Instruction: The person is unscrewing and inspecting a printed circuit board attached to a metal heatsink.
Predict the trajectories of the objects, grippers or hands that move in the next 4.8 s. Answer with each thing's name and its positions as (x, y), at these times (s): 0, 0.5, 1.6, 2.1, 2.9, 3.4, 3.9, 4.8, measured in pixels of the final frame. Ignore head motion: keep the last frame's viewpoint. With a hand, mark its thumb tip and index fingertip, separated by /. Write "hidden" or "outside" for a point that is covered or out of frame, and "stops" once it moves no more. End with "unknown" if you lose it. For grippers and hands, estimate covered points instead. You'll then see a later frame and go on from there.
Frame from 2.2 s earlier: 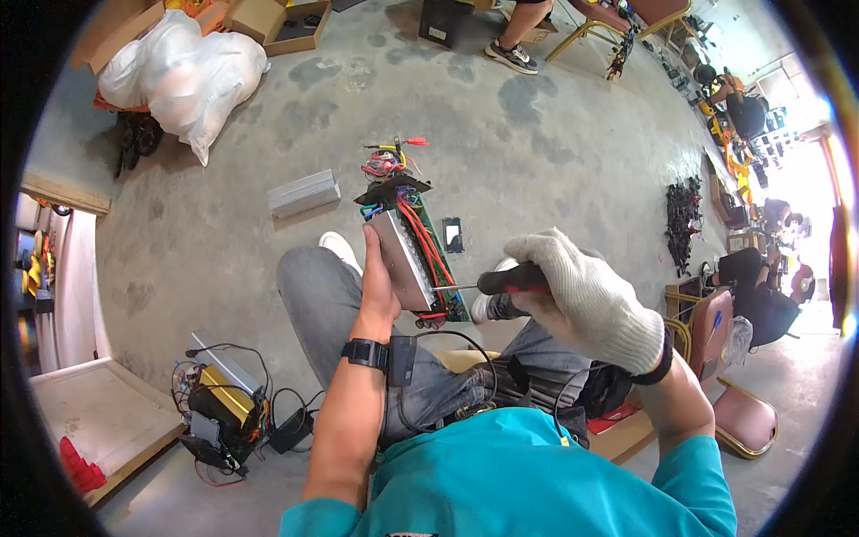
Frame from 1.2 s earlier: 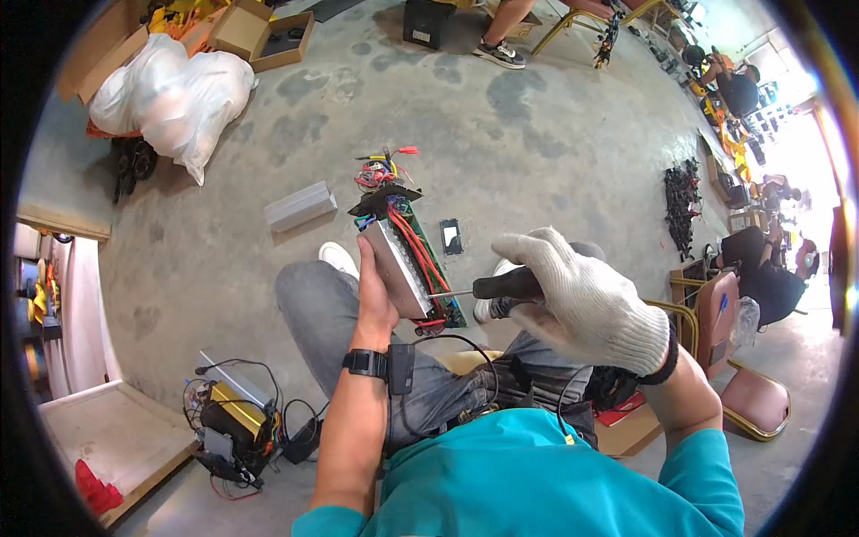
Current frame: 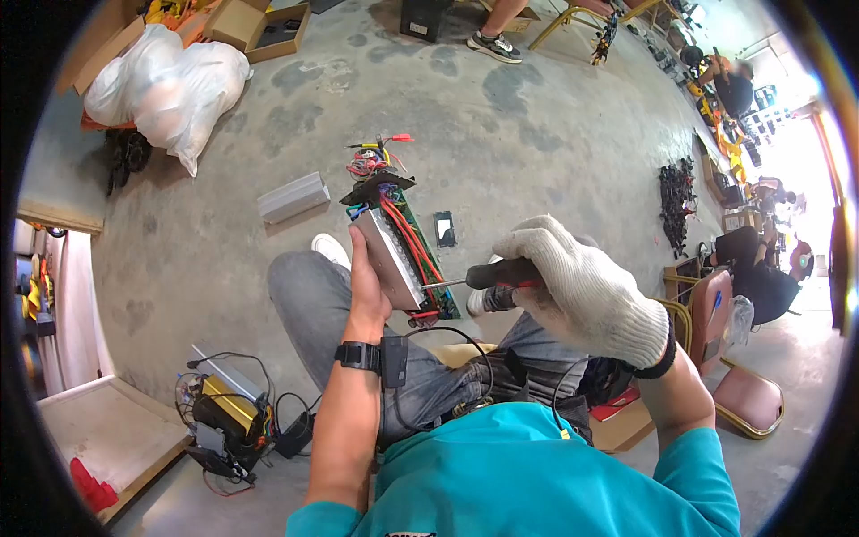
right hand: (518, 295)/(508, 248) (518, 295)/(505, 241) (517, 290)/(501, 236) (507, 295)/(498, 241) (514, 291)/(498, 223) (513, 288)/(510, 224) (524, 286)/(516, 227) (517, 291)/(501, 232)

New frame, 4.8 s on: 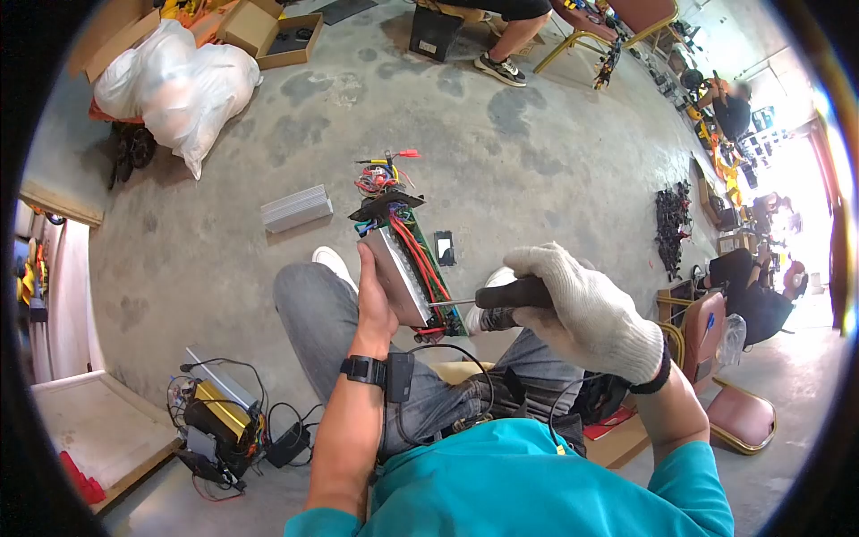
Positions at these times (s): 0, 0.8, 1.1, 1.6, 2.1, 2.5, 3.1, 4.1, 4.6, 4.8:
green circuit board with metal heatsink and wires: (407, 271) (407, 271) (405, 270) (405, 269) (406, 269) (428, 266) (481, 250) (498, 248) (495, 264) (496, 268)
screwdriver with black and red handle: (502, 295) (497, 298) (497, 298) (520, 283) (565, 271) (544, 295) (580, 302) (602, 274) (591, 277) (589, 277)
left hand: (357, 243)/(399, 238) (359, 243)/(405, 239) (356, 243)/(401, 237) (352, 245)/(397, 238) (344, 243)/(386, 231) (360, 236)/(400, 221) (389, 229)/(429, 197) (460, 259)/(449, 231) (467, 283)/(451, 251) (462, 284)/(458, 267)
right hand: (524, 311)/(514, 256) (517, 309)/(518, 263) (520, 317)/(516, 266) (557, 285)/(554, 247) (564, 307)/(541, 291) (518, 320)/(505, 297) (543, 325)/(541, 285) (583, 277)/(547, 248) (577, 281)/(535, 245) (573, 281)/(538, 250)

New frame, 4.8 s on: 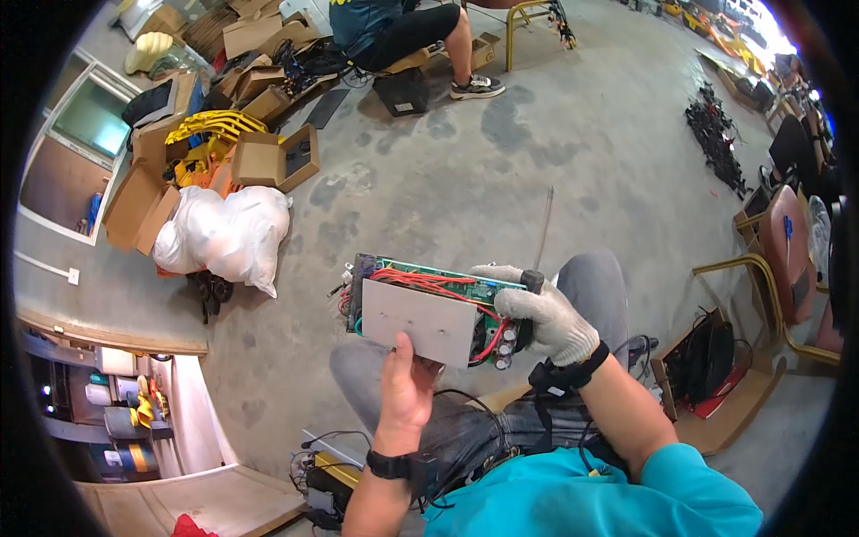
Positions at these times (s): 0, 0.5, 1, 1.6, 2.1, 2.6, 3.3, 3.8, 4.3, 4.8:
green circuit board with metal heatsink and wires: (427, 310) (480, 330) (474, 340) (450, 326) (449, 331) (454, 327) (457, 327) (458, 333) (461, 334) (465, 334)
screwdriver with black and red handle: (533, 279) (538, 277) (526, 270) (478, 310) (467, 315) (464, 313) (464, 315) (467, 323) (478, 333) (487, 334)
left hand: (395, 335)/(417, 316) (455, 319)/(430, 287) (428, 297)/(462, 308) (406, 310)/(448, 300) (407, 313)/(450, 305) (418, 317)/(457, 311) (443, 323)/(454, 316) (447, 323)/(458, 318) (453, 333)/(458, 321) (458, 337)/(459, 318)
right hand: (496, 297)/(471, 276) (514, 301)/(494, 294) (504, 271)/(494, 292) (455, 331)/(460, 325) (447, 339)/(464, 328) (441, 338)/(469, 319) (442, 337)/(470, 317) (443, 338)/(457, 315) (450, 348)/(459, 316) (462, 346)/(464, 313)

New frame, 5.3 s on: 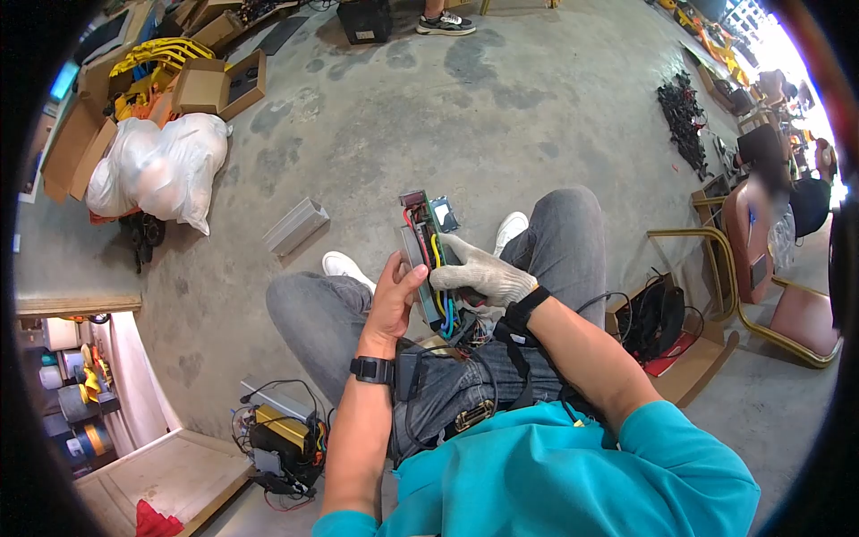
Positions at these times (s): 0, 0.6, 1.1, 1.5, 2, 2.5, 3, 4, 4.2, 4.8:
green circuit board with metal heatsink and wires: (429, 264) (433, 260) (429, 266) (430, 264) (430, 264) (433, 260) (430, 264) (432, 264) (432, 265) (409, 262)
screwdriver with black and red handle: (455, 260) (461, 271) (453, 259) (449, 258) (453, 256) (457, 251) (458, 254) (456, 256) (455, 257) (501, 228)
left hand: (420, 266)/(418, 248) (421, 266)/(421, 248) (420, 262)/(421, 253) (424, 261)/(422, 253) (425, 259)/(421, 253) (426, 256)/(418, 252) (428, 255)/(419, 252) (436, 250)/(416, 251) (437, 253)/(417, 254) (402, 249)/(390, 249)
right hand: (429, 276)/(422, 244) (433, 277)/(421, 249) (426, 271)/(426, 252) (428, 274)/(446, 241) (435, 271)/(454, 244) (435, 271)/(456, 244) (436, 272)/(457, 252) (432, 275)/(454, 250) (430, 276)/(452, 249) (485, 247)/(487, 230)

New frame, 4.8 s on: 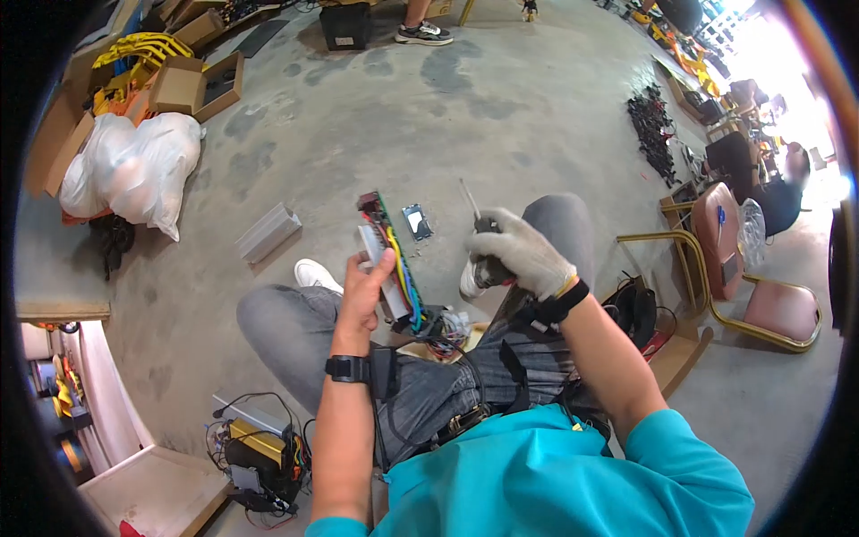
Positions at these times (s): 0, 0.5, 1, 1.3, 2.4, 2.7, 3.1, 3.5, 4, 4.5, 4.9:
green circuit board with metal heatsink and wires: (391, 264) (345, 233) (342, 217) (345, 222) (350, 222) (355, 217) (360, 227) (366, 229) (375, 230) stops
screwdriver with black and red handle: (485, 228) (465, 197) (441, 250) (446, 268) (448, 281) (447, 265) (449, 219) (460, 237) (467, 247) stops
left hand: (386, 250)/(370, 252) (332, 218)/(347, 222) (332, 205)/(347, 215) (338, 211)/(350, 221) (345, 210)/(356, 221) (348, 205)/(360, 213) (343, 216)/(368, 216) unknown
right hand: (471, 246)/(470, 231) (458, 206)/(463, 215) (436, 255)/(444, 259) (440, 273)/(450, 276) (440, 286)/(447, 288) (441, 273)/(452, 275) (455, 227)/(462, 227) (468, 245)/(468, 241) (475, 257)/(476, 253) stops

